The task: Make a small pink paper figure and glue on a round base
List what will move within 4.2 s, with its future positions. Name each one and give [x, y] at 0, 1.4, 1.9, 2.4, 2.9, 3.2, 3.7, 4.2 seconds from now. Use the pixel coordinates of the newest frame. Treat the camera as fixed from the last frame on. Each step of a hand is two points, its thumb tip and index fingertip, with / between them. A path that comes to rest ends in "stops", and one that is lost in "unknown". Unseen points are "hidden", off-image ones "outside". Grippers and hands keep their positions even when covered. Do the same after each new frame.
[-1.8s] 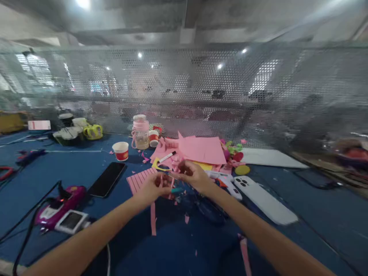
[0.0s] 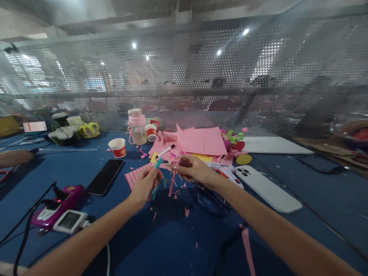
small teal craft tool: [158, 164] [178, 188] [178, 188] [178, 190] [177, 187] [177, 186] [172, 178] [162, 168]
left hand: [162, 162]/[161, 178] [178, 189]/[173, 177] [179, 190]/[170, 174] [181, 193]/[170, 174] [181, 190]/[172, 175] [179, 187]/[171, 174] [173, 178]/[166, 167] [163, 167]/[158, 169]
right hand: [170, 168]/[180, 169] [166, 173]/[170, 168] [163, 174]/[170, 168] [168, 177]/[175, 166] [167, 176]/[173, 167] [167, 173]/[173, 165] [165, 175]/[171, 171] [171, 172]/[173, 167]

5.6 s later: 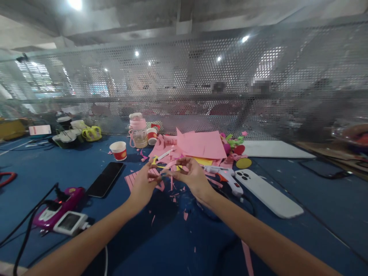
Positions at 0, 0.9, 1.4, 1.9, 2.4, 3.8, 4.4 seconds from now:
pink paper strip figure: [169, 170] [165, 172] [160, 171] [164, 175] [166, 177] [164, 172] [167, 175]
small teal craft tool: [160, 176] [159, 176] [160, 171] [163, 174] [168, 177] [167, 175] [169, 185]
left hand: [160, 175]/[157, 159] [161, 176]/[164, 167] [165, 172]/[161, 153] [168, 177]/[165, 155] [168, 179]/[160, 169] [169, 176]/[163, 164] [173, 186]/[167, 177]
right hand: [169, 173]/[180, 162] [161, 182]/[172, 165] [160, 181]/[168, 171] [158, 187]/[160, 189] [164, 183]/[164, 187] [161, 181]/[164, 185] [163, 180]/[165, 182]

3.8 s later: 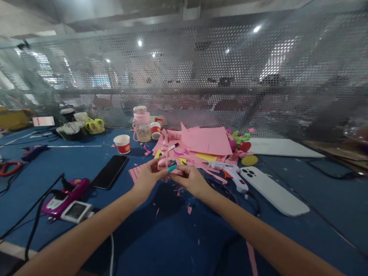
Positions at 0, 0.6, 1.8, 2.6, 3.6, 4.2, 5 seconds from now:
pink paper strip figure: [168, 166] [171, 169] [172, 162] [172, 165] [173, 164] [170, 163] [176, 167]
small teal craft tool: [171, 169] [174, 179] [173, 175] [173, 177] [176, 178] [173, 175] [180, 186]
left hand: [173, 170]/[168, 158] [177, 180]/[172, 170] [178, 175]/[165, 167] [179, 176]/[166, 169] [180, 179]/[164, 169] [175, 176]/[164, 168] [185, 187]/[173, 175]
right hand: [166, 175]/[168, 179] [167, 173]/[169, 176] [175, 163]/[170, 163] [170, 169]/[168, 169] [176, 166]/[172, 161] [174, 170]/[172, 159] [172, 170]/[173, 162]

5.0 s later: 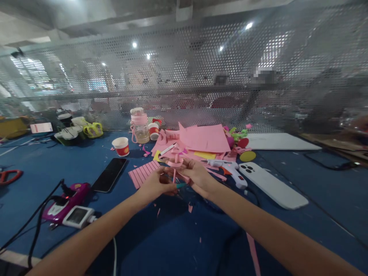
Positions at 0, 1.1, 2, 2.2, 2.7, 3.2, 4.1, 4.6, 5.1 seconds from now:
pink paper strip figure: [175, 167] [172, 169] [171, 168] [171, 167] [166, 162] [167, 164] [168, 168] [167, 170] [168, 174]
small teal craft tool: [180, 186] [176, 183] [173, 178] [172, 177] [169, 173] [170, 174] [171, 174] [169, 175] [172, 178]
white hot glue gun: [229, 166] [229, 166] [229, 166] [229, 166] [229, 166] [229, 166] [229, 167] [216, 157] [197, 168]
left hand: [184, 187]/[173, 175] [176, 182]/[167, 168] [174, 178]/[165, 157] [176, 178]/[165, 156] [171, 174]/[163, 155] [172, 174]/[164, 159] [171, 175]/[165, 158] [170, 177]/[163, 158] [175, 178]/[165, 162]
right hand: [171, 171]/[171, 163] [169, 172]/[175, 168] [167, 172]/[172, 162] [168, 172]/[170, 162] [170, 170]/[165, 155] [172, 169]/[170, 159] [221, 170]/[237, 169] [213, 166]/[224, 165] [200, 173]/[210, 177]

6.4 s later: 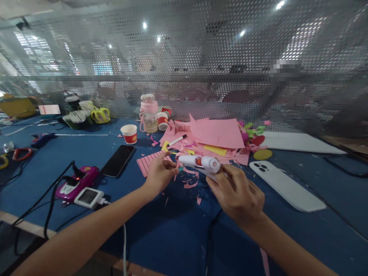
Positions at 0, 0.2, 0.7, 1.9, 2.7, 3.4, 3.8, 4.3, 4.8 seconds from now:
pink paper strip figure: [177, 165] [177, 165] [177, 165] [176, 153] stops
small teal craft tool: [180, 169] [180, 170] [180, 169] [179, 162] [179, 161] [180, 163] stops
white hot glue gun: [202, 163] [201, 164] [205, 162] [251, 159] stops
left hand: [181, 171]/[175, 151] [181, 172]/[175, 151] [181, 171]/[175, 152] [183, 163]/[173, 147] [179, 159]/[160, 132] [180, 162]/[165, 132] [180, 163]/[167, 133] stops
right hand: [210, 170]/[210, 170] [211, 169]/[209, 170] [211, 168]/[212, 172] [179, 153]/[182, 167] [186, 152]/[180, 160] [184, 153]/[173, 153] stops

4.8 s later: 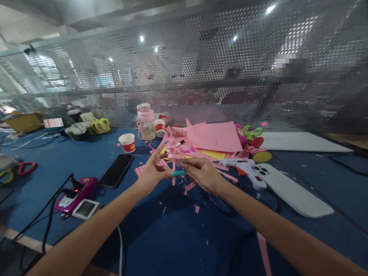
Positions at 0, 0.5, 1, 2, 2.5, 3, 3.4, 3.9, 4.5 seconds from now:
left hand: [176, 173]/[166, 142] [176, 174]/[166, 142] [176, 173]/[165, 142] [177, 172]/[170, 151] [176, 174]/[168, 146] [176, 176]/[170, 149] [177, 175]/[169, 149] [177, 174]/[170, 150] [178, 175]/[172, 151]

